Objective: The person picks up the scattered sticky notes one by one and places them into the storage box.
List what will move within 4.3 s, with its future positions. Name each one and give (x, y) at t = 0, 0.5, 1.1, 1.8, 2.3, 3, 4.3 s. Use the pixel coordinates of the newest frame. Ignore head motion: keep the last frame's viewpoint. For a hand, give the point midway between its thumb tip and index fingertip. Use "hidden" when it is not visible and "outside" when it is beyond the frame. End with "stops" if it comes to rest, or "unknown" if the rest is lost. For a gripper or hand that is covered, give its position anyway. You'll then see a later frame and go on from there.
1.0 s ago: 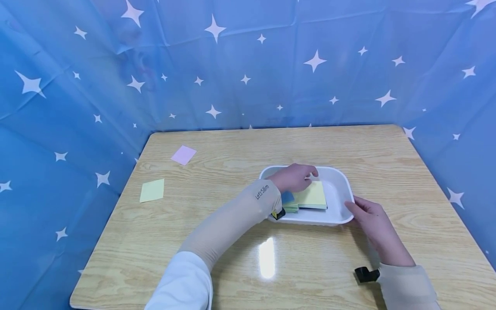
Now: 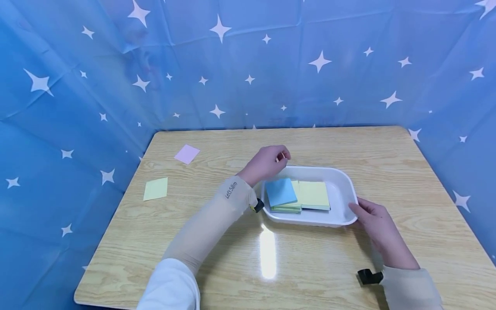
yellow sticky note: (156, 189) (156, 189) (156, 189) (156, 189) (157, 187) (164, 190) (202, 180)
left hand: (295, 161) (270, 159) (233, 164) (186, 173) (168, 180) (167, 184) (207, 169)

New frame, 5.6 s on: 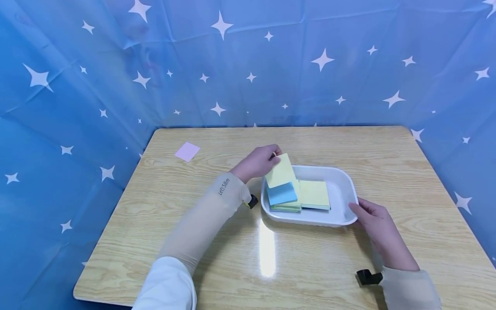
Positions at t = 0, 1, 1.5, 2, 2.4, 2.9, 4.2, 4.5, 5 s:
yellow sticky note: (280, 171) (317, 188) (315, 190) stops
left hand: (287, 159) (327, 176) (326, 180) (325, 179) (315, 175) (290, 158) (193, 148) (193, 150) (190, 155)

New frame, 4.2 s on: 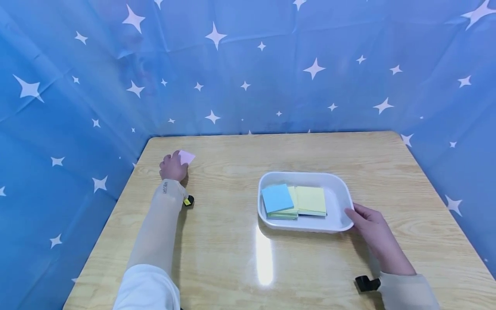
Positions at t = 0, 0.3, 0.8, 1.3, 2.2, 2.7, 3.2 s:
pink sticky note: (184, 158) (185, 159) (185, 165) (201, 166) (268, 162) (303, 182) (313, 194)
left hand: (188, 157) (188, 158) (185, 164) (196, 160) (267, 151) (305, 168) (319, 182)

